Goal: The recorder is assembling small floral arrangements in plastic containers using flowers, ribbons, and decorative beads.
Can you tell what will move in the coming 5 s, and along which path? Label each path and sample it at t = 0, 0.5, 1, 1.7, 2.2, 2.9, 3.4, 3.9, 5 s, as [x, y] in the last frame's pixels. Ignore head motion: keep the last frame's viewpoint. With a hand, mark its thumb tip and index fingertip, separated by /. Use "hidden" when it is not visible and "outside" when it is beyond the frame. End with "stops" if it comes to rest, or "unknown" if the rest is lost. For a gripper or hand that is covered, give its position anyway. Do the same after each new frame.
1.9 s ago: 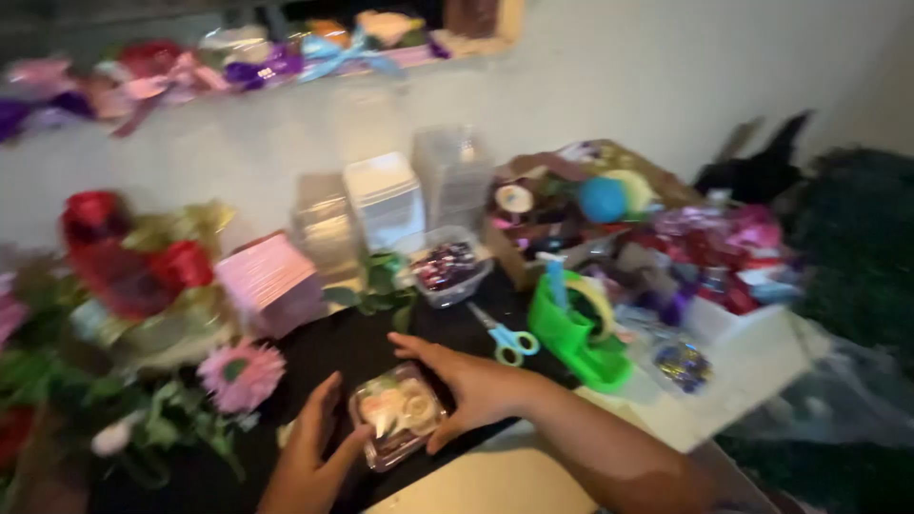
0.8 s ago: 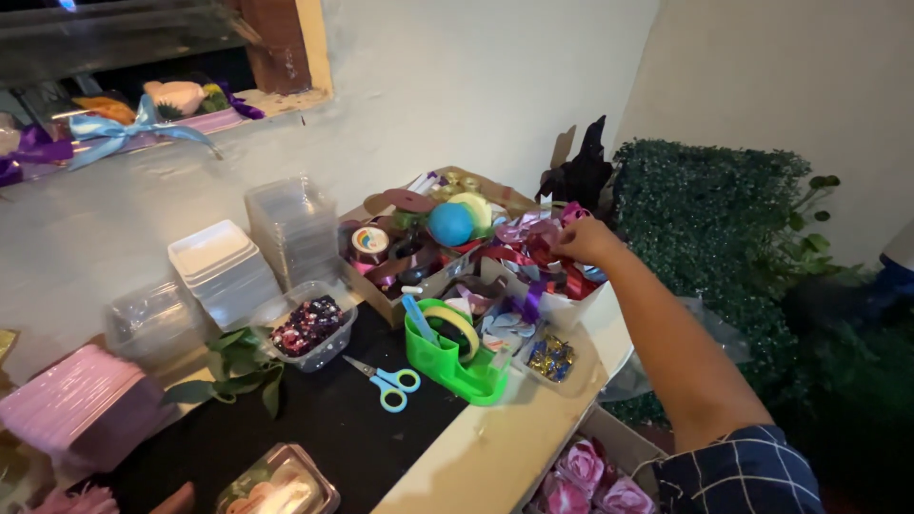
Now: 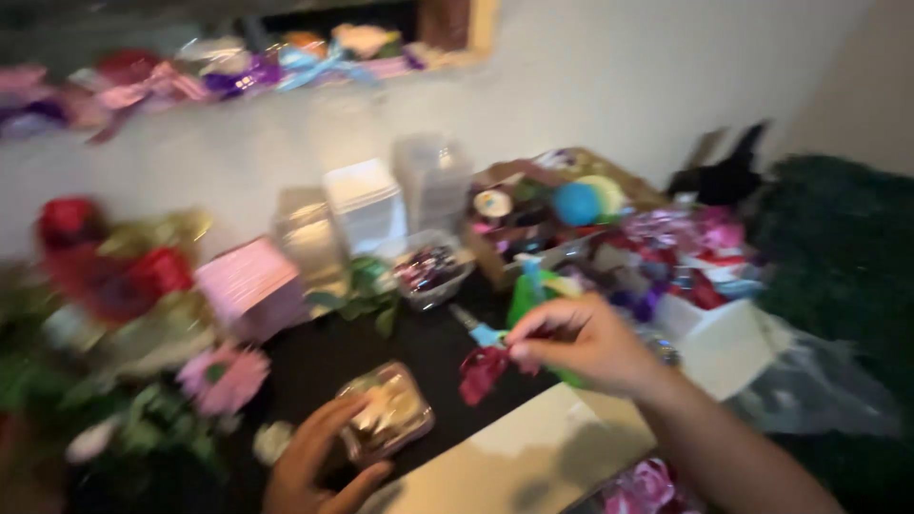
dark red ribbon bow: [487, 368] [361, 421] [370, 420] [370, 436] [361, 437] [364, 450] [367, 447] [363, 424] [356, 415]
left hand: [383, 469]/[359, 405] [355, 429]/[358, 422] [366, 431]/[369, 425] [365, 434]/[369, 435] [342, 428]/[346, 441] [355, 435]/[359, 442] [347, 434]/[355, 447] [350, 436]/[348, 434] [342, 427]/[337, 412]
right hand: [523, 351]/[517, 346] [380, 437]/[362, 396] [386, 439]/[375, 373] [396, 418]/[389, 409] [398, 416]/[394, 411] [379, 443]/[380, 440] [385, 442]/[378, 435] [517, 335]/[512, 312] [644, 350]/[643, 362]

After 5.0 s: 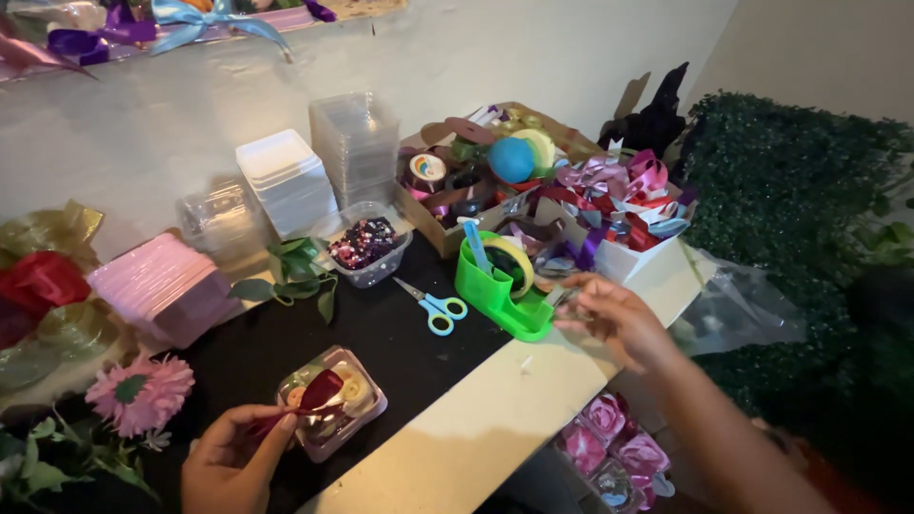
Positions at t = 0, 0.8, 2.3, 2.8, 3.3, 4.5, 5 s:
dark red ribbon bow: [301, 407] [269, 403] [296, 413] [291, 421] [291, 415] [301, 419] [309, 396]
left hand: [287, 422]/[279, 408] [257, 420]/[255, 410] [283, 431]/[283, 421] [279, 440]/[283, 423] [277, 435]/[279, 422] [287, 441]/[289, 429] [300, 400]/[298, 392]
right hand: [582, 294]/[582, 305] [569, 308]/[578, 310] [396, 428]/[368, 346] [296, 437]/[291, 372] [307, 444]/[309, 370] [305, 430]/[309, 342] [332, 378]/[309, 358]

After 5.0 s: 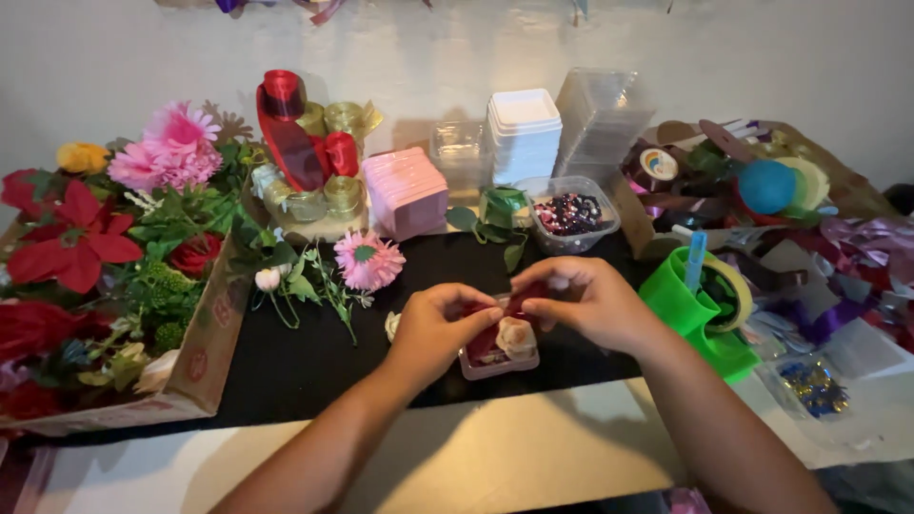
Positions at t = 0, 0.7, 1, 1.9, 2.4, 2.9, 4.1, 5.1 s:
clear-lidded pink box with cream roses: [498, 340] [498, 340] [498, 340] [498, 340] [498, 340] [495, 343] outside outside
dark red ribbon bow: [501, 313] [513, 288] [522, 290] [509, 296] [502, 293] [502, 301] outside outside
left hand: [493, 312]/[491, 306] [501, 300]/[504, 261] [510, 297]/[510, 281] [502, 318]/[500, 270] [479, 304]/[473, 298] [484, 386]/[472, 307] outside outside
right hand: [529, 307]/[515, 281] [540, 288]/[534, 281] [540, 287]/[535, 282] [517, 301]/[520, 293] [511, 299]/[516, 296] [507, 309]/[510, 296] [531, 255]/[537, 237] [526, 276]/[534, 257]

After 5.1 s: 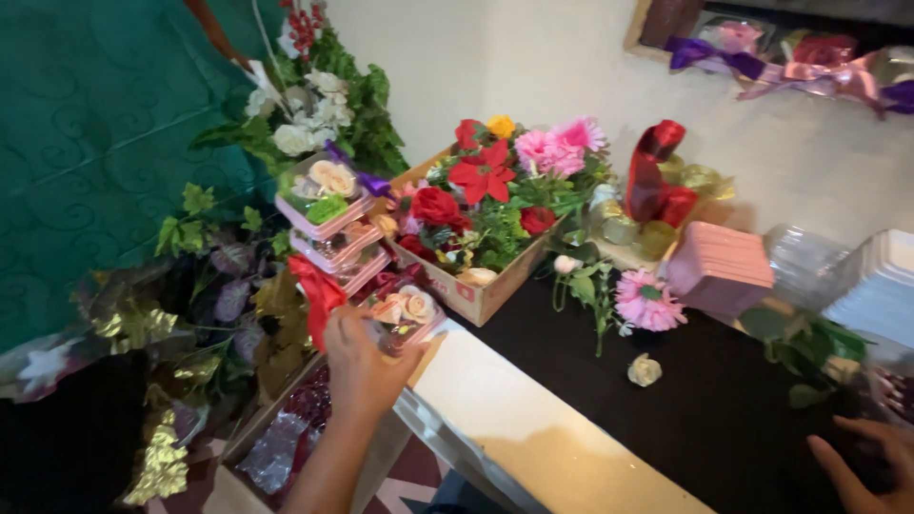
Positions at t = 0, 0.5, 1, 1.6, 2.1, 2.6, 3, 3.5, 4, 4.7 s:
dark red ribbon bow: [396, 283] [416, 284] stops
pink square tray: hidden hidden hidden [745, 314] [826, 398] [786, 473] [763, 477] [761, 464] stops
pink daisy flower: [648, 298] [648, 298] [648, 298] [648, 298] [648, 298] [648, 298] [648, 298] [648, 298] [667, 292] hidden
pale pink rosebud stem: [566, 264] [566, 264] [566, 264] [566, 264] [566, 264] [566, 264] [566, 264] [566, 264] [581, 267] [607, 271]
left hand: [419, 345]/[369, 311] [694, 330]/[703, 295] [716, 276]/[729, 261] [721, 272]/[730, 253] [792, 411]/[828, 347] [726, 450]/[741, 408] [704, 364]/[700, 350] [624, 348]/[585, 316] [594, 317]/[582, 316] [605, 239]/[592, 235]
right hand: [818, 442]/[844, 431] [807, 446]/[836, 422] [724, 322]/[766, 278] [757, 327]/[759, 317] [843, 432]/[855, 413] [806, 488]/[823, 459] [805, 478]/[826, 484] [681, 352]/[691, 342] [659, 317]/[661, 313] [620, 290]/[620, 286]

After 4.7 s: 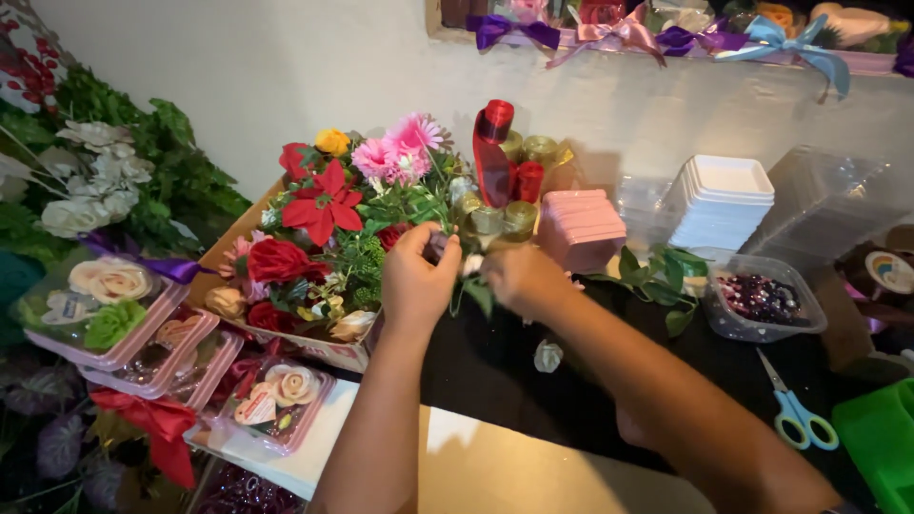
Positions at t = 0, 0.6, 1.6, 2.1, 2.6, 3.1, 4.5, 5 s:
green leafy sprigs with tiny white flowers: [468, 268] [477, 244] [499, 254] [545, 263] [545, 269] [549, 270] [599, 251] [588, 258]
pale pink rosebud stem: [473, 264] [479, 307] stops
left hand: [454, 238]/[442, 237] [448, 234]/[438, 229] [475, 241]/[463, 224] [560, 302]/[560, 300] [548, 293]/[551, 288] [556, 299]/[555, 293] [508, 274]/[504, 274] [557, 308]/[566, 303]
right hand: [491, 279]/[490, 274] [522, 245]/[527, 238] [539, 273]/[540, 263] [579, 292]/[580, 287] [574, 302]/[569, 288] [572, 301]/[568, 292] [613, 287]/[617, 276] [609, 290]/[617, 256]

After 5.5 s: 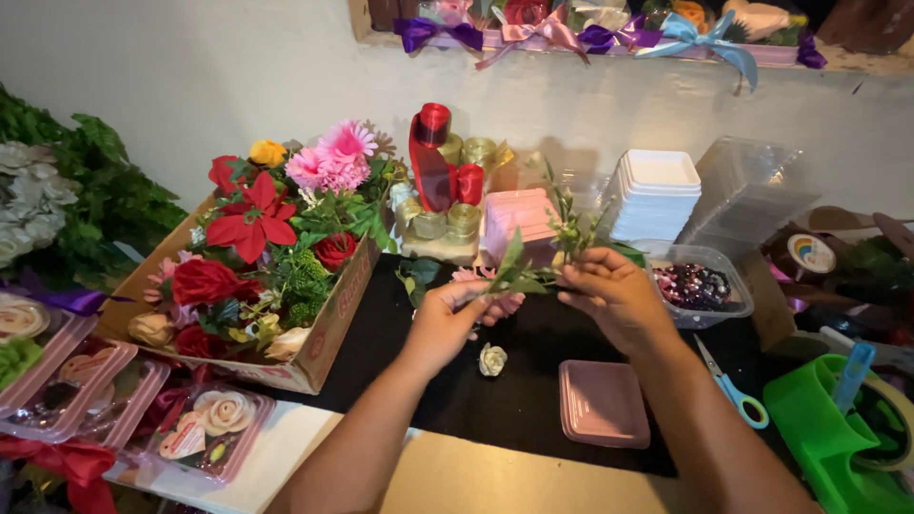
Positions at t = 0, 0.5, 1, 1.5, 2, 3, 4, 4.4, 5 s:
green leafy sprigs with tiny white flowers: [550, 250] [498, 296] [517, 288] [520, 259] [507, 269] [531, 243] [489, 277] [552, 255] [489, 293]
left hand: [487, 302]/[501, 291] [492, 316]/[499, 300] [485, 313]/[492, 296] [457, 278]/[459, 275] [475, 292]/[479, 287] [419, 254]/[424, 256] [488, 302]/[494, 297] [477, 289]/[481, 281] [490, 312]/[498, 303]
right hand: [575, 270]/[575, 258] [514, 341]/[507, 300] [523, 333]/[522, 320] [549, 304]/[545, 281] [532, 311]/[527, 295] [558, 281]/[558, 267] [517, 330]/[506, 301] [547, 298]/[547, 283] [521, 313]/[520, 303]

